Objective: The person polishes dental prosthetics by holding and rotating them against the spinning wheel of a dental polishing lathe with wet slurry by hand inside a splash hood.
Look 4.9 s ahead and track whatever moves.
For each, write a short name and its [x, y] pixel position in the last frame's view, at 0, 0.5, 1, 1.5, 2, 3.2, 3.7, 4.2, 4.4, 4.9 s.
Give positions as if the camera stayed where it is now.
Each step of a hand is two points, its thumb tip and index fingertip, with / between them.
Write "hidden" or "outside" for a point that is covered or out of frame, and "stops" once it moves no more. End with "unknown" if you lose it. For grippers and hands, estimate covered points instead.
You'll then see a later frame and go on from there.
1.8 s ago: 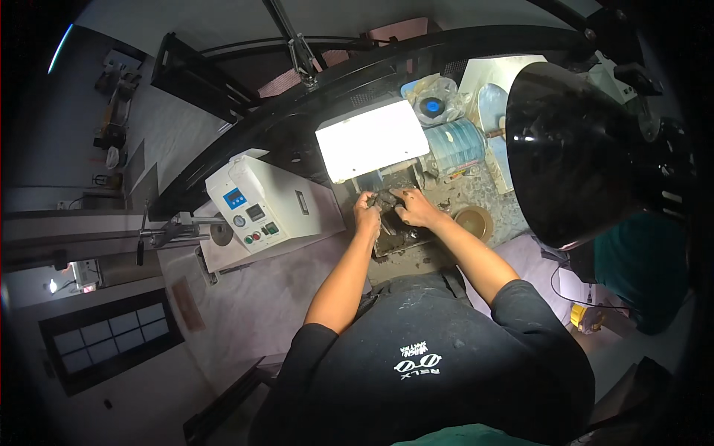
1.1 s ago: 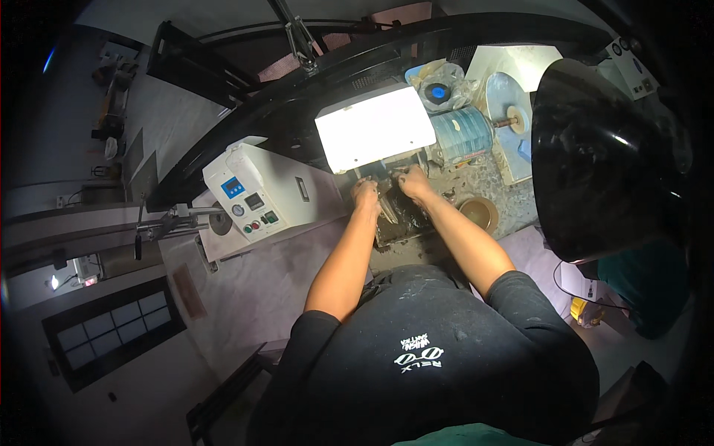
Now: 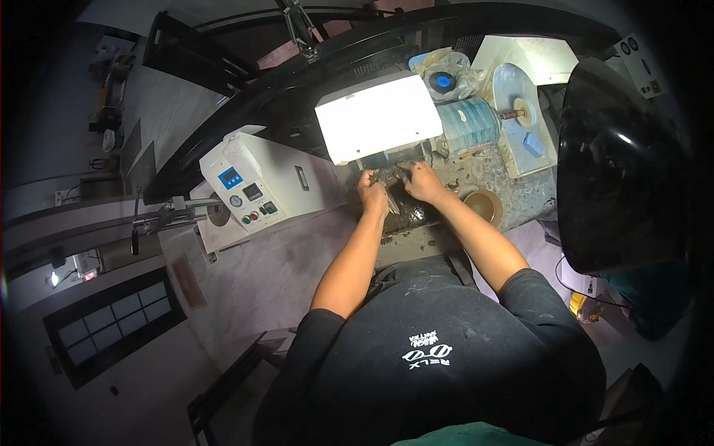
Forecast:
slurry-coated dental prosthetic: [385, 176] [386, 175] [382, 173] [368, 187] [385, 178] stops
left hand: [384, 181]/[380, 175] [383, 180]/[378, 174] [376, 178]/[375, 172] [371, 189]/[369, 182] [380, 184]/[378, 177] [374, 173]/[373, 170] [375, 174]/[373, 169] [372, 171]/[368, 168] [370, 170]/[367, 168] [375, 173]/[373, 169]
right hand: [405, 180]/[400, 166] [403, 176]/[402, 165] [401, 176]/[402, 169] [397, 224]/[395, 215] [404, 181]/[399, 167] [405, 169]/[403, 169] [403, 168]/[402, 162] [404, 160]/[400, 166] stops

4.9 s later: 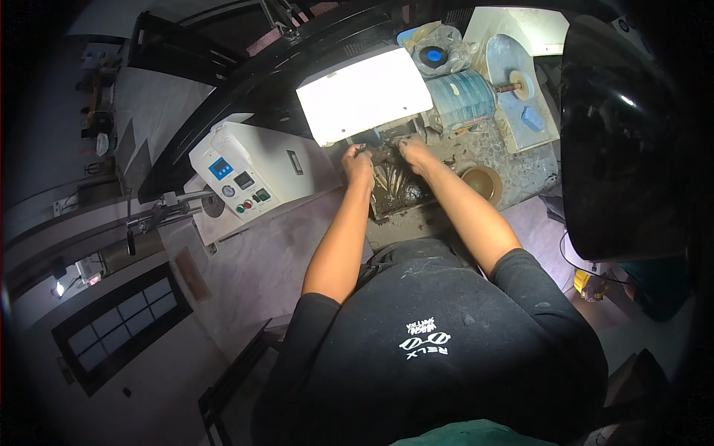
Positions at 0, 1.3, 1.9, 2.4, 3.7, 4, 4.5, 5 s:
slurry-coated dental prosthetic: [379, 152] [383, 170] [378, 173] [380, 173] hidden hidden hidden hidden
left hand: [369, 152]/[366, 149] [372, 167]/[369, 171] [371, 170]/[366, 165] [375, 174]/[372, 169] [378, 162]/[369, 153] [384, 166]/[374, 154] [381, 164]/[366, 161] [386, 164]/[376, 153]
right hand: [398, 144]/[395, 147] [392, 214]/[385, 200] [419, 177]/[413, 174] [416, 166]/[408, 151] [404, 154]/[408, 142] [408, 157]/[411, 153] [406, 155]/[407, 143] [405, 155]/[406, 148]

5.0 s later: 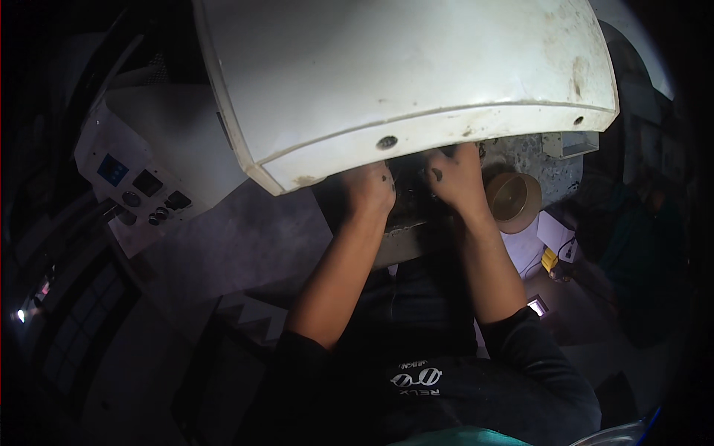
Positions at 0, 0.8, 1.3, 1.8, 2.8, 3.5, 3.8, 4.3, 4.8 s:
left hand: [385, 147]/[368, 125] [379, 148]/[353, 133] [388, 146]/[366, 136] [370, 143]/[359, 141] [381, 155]/[363, 146] [371, 152]/[348, 140] [384, 159]/[357, 141] [381, 155]/[364, 143] [372, 178]/[360, 160]
right hand: [430, 145]/[428, 129] [433, 148]/[428, 124] [429, 147]/[432, 126] [434, 143]/[427, 125] [434, 146]/[434, 129] [425, 144]/[419, 132] [436, 146]/[428, 126] [436, 146]/[429, 128] [443, 174]/[435, 154]

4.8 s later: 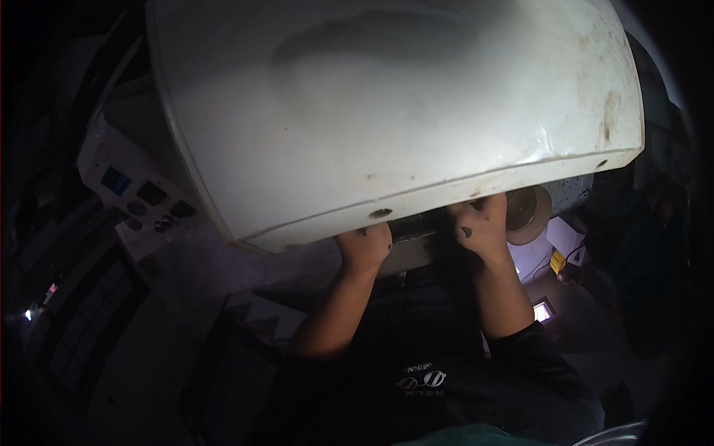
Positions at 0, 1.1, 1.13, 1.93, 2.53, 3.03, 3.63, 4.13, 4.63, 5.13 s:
left hand: [377, 192]/[365, 173] [373, 198]/[366, 181] [371, 198]/[365, 181] [367, 181]/[369, 182] [368, 159]/[364, 152] [360, 184]/[349, 166] [368, 180]/[365, 166] [357, 160]/[355, 146] [362, 170]/[363, 161] [358, 176]/[360, 165]
right hand: [451, 192]/[443, 170] [432, 204]/[428, 175] [428, 206]/[423, 175] [448, 209]/[445, 171] [425, 170]/[424, 149] [393, 171]/[388, 142] [456, 213]/[445, 166] [415, 173]/[415, 151] [430, 179]/[425, 151] [409, 182]/[406, 161]

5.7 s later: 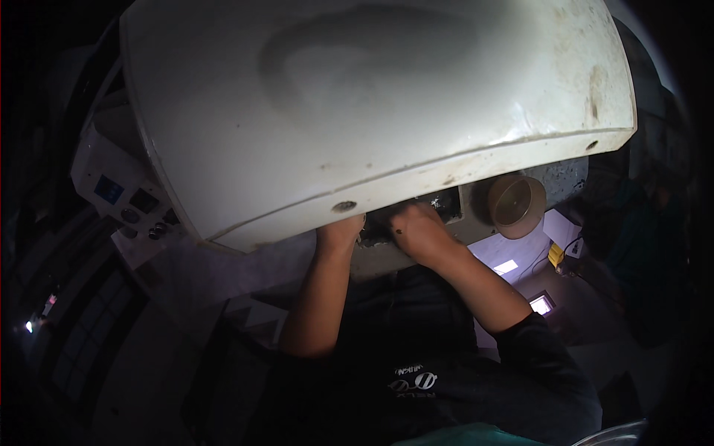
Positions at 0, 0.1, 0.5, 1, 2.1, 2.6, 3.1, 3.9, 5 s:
left hand: [349, 177]/[356, 172] [351, 174]/[358, 169] [368, 166]/[364, 151] [354, 148]/[354, 142] [368, 162]/[362, 149] [351, 156]/[358, 146] [351, 150]/[359, 145] [355, 152]/[362, 149] [354, 162]/[349, 154]
right hand: [397, 225]/[387, 214] [408, 226]/[394, 212] [414, 180]/[410, 153] [409, 163]/[406, 147] [411, 164]/[408, 150] [404, 159]/[395, 140] [405, 159]/[396, 138] [407, 158]/[401, 140] [396, 177]/[393, 153]

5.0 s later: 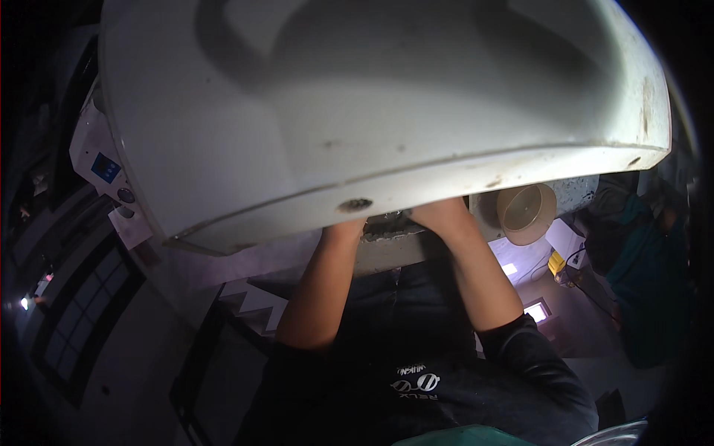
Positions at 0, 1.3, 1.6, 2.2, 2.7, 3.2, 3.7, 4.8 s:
left hand: [360, 154]/[355, 145] [354, 153]/[351, 144] [346, 142]/[346, 134] [354, 157]/[350, 147] [355, 143]/[349, 133] [359, 136]/[350, 127] [349, 165]/[342, 150] [363, 145]/[358, 138]
right hand: [403, 174]/[402, 148] [406, 161]/[409, 141] [412, 156]/[411, 140] [425, 184]/[426, 158] [417, 149]/[416, 136] [409, 161]/[412, 145] [378, 215]/[370, 182] [422, 161]/[427, 144]

